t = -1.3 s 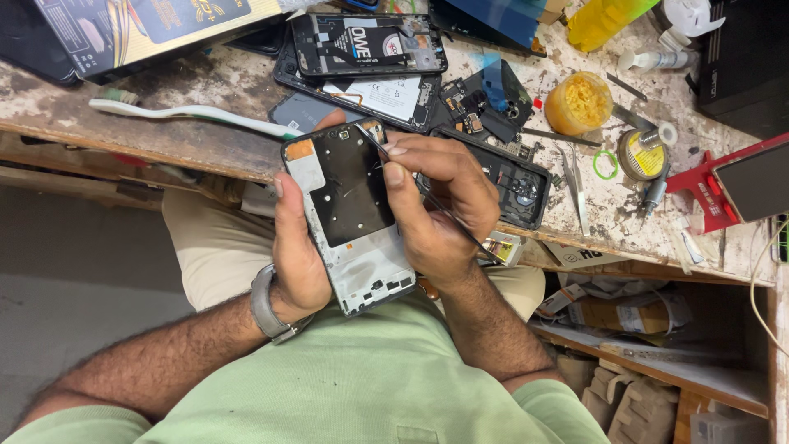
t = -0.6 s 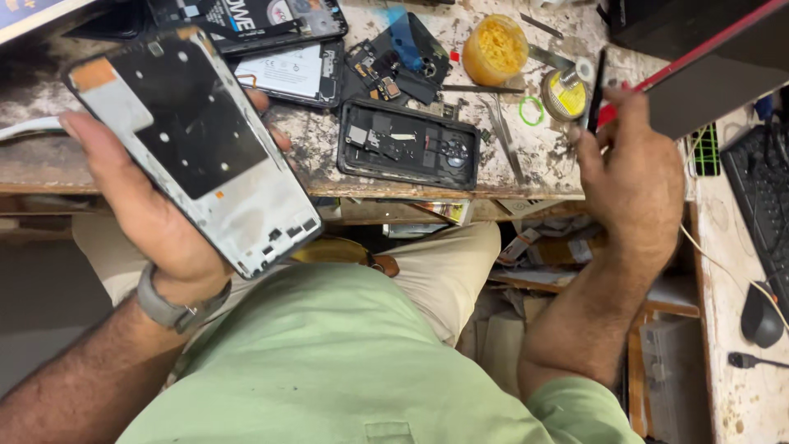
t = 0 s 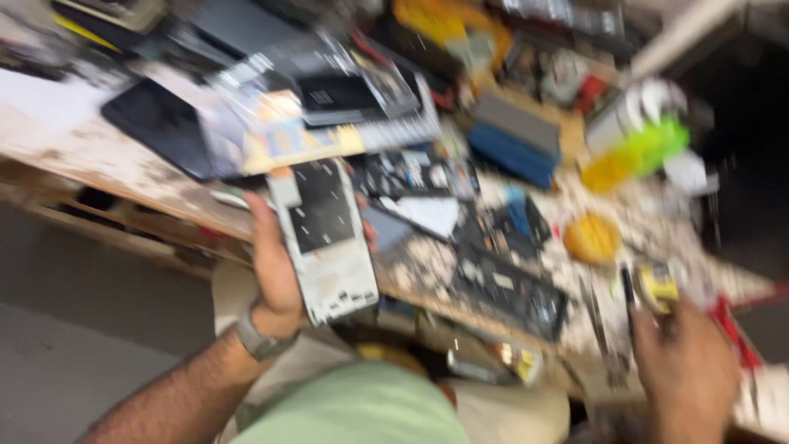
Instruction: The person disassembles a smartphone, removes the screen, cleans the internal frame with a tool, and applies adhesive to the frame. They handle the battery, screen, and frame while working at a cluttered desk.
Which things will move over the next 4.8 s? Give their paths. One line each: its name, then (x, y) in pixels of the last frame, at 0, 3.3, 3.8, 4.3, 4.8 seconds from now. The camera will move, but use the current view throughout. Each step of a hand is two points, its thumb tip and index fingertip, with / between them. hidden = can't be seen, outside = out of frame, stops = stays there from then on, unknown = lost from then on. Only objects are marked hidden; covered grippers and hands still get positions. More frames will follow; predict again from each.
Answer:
smartphone inner frame: (320, 239) outside (341, 311) (376, 365) (378, 363)
black tweezers: (629, 302) (644, 318) stops
yellow glue tube: hidden outside (445, 295) (469, 356) (468, 352)
small blue glue cap: hidden hidden (509, 275) (517, 318) (554, 313)
left hand: (244, 194)/(344, 179) outside (339, 302)/(399, 278) (378, 376)/(417, 355) (383, 384)/(420, 359)
right hand: (641, 311)/(669, 308) (475, 313)/(478, 307) (508, 308)/(527, 274) (519, 327)/(508, 319) (563, 324)/(536, 318)

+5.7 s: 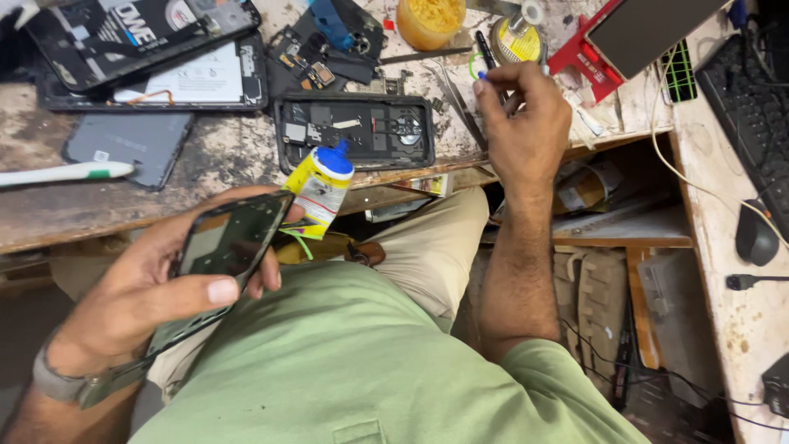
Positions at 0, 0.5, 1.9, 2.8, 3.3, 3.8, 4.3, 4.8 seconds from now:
smartphone inner frame: (219, 265) (213, 273) (295, 266) (282, 245) (277, 241) (282, 249) (287, 243) (260, 243)
yellow glue tube: (316, 192) (309, 194) (352, 197) (351, 186) (351, 187) (364, 186) (369, 177) (346, 185)
small blue glue cap: (482, 76) (487, 82) (483, 97) stops
left hand: (233, 293)/(272, 206) (223, 296)/(260, 211) (317, 313)/(309, 217) (299, 298)/(307, 201) (297, 292)/(307, 197) (299, 301)/(321, 208) (303, 294)/(325, 201) (278, 297)/(303, 207)
right hand: (484, 84)/(493, 77) (495, 91)/(511, 69) (413, 200)/(404, 179) (400, 183)/(405, 168) (413, 171)/(417, 156) (434, 143)/(437, 136) (446, 123)/(453, 118) (533, 76)/(534, 85)

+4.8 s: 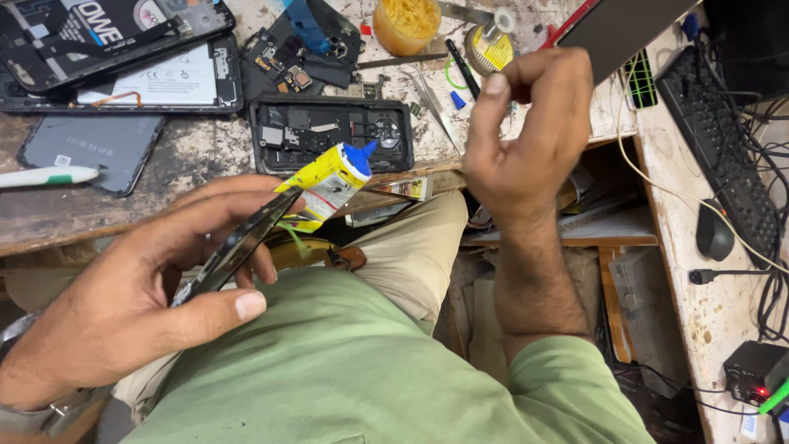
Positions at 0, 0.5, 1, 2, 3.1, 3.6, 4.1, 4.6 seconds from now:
smartphone inner frame: (237, 247) (210, 261) (206, 260) (204, 256) (203, 248) (237, 232) (258, 208) (266, 197)
yellow glue tube: (324, 186) (317, 175) (316, 168) (317, 161) (319, 155) (343, 133) (396, 114) (419, 121)
left hand: (256, 301)/(281, 210) (234, 291)/(258, 185) (219, 285)/(263, 200) (217, 279)/(262, 210) (216, 269)/(265, 191) (250, 248)/(288, 174) (248, 214)/(322, 129) (144, 134)/(275, 87)
right hand: (504, 80)/(505, 88) (468, 61)/(479, 54) (472, 39)/(467, 33) (501, 40)/outside (570, 64)/(601, 39) (501, 143)/(503, 120) (423, 128)/(418, 108) (429, 136)/(444, 119)

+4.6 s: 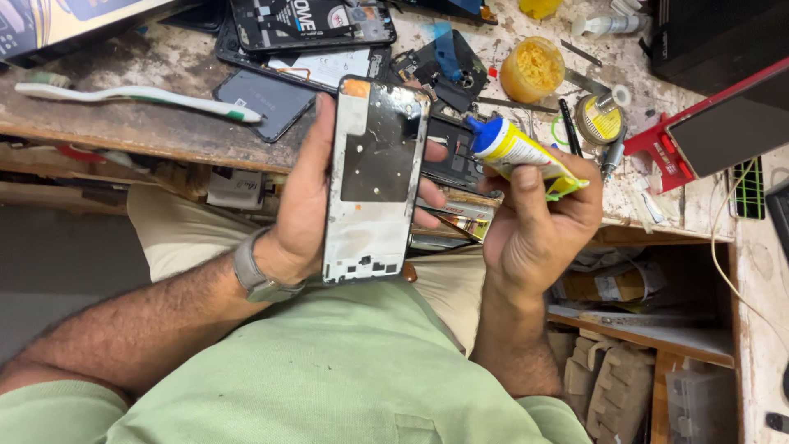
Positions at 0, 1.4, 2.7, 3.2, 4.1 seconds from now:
smartphone inner frame: (375, 180) (377, 224) (376, 225) (373, 224) (369, 215)
yellow glue tube: (524, 157) (398, 187) (395, 186) (388, 191) (379, 200)
left hand: (313, 100)/(413, 96) (327, 161)/(390, 139) (328, 160)/(396, 140) (323, 161)/(394, 142) (316, 149)/(387, 131)
right hand: (531, 171)/(547, 162) (407, 197)/(425, 189) (403, 197)/(422, 190) (394, 203)/(414, 194) (388, 211)/(404, 202)

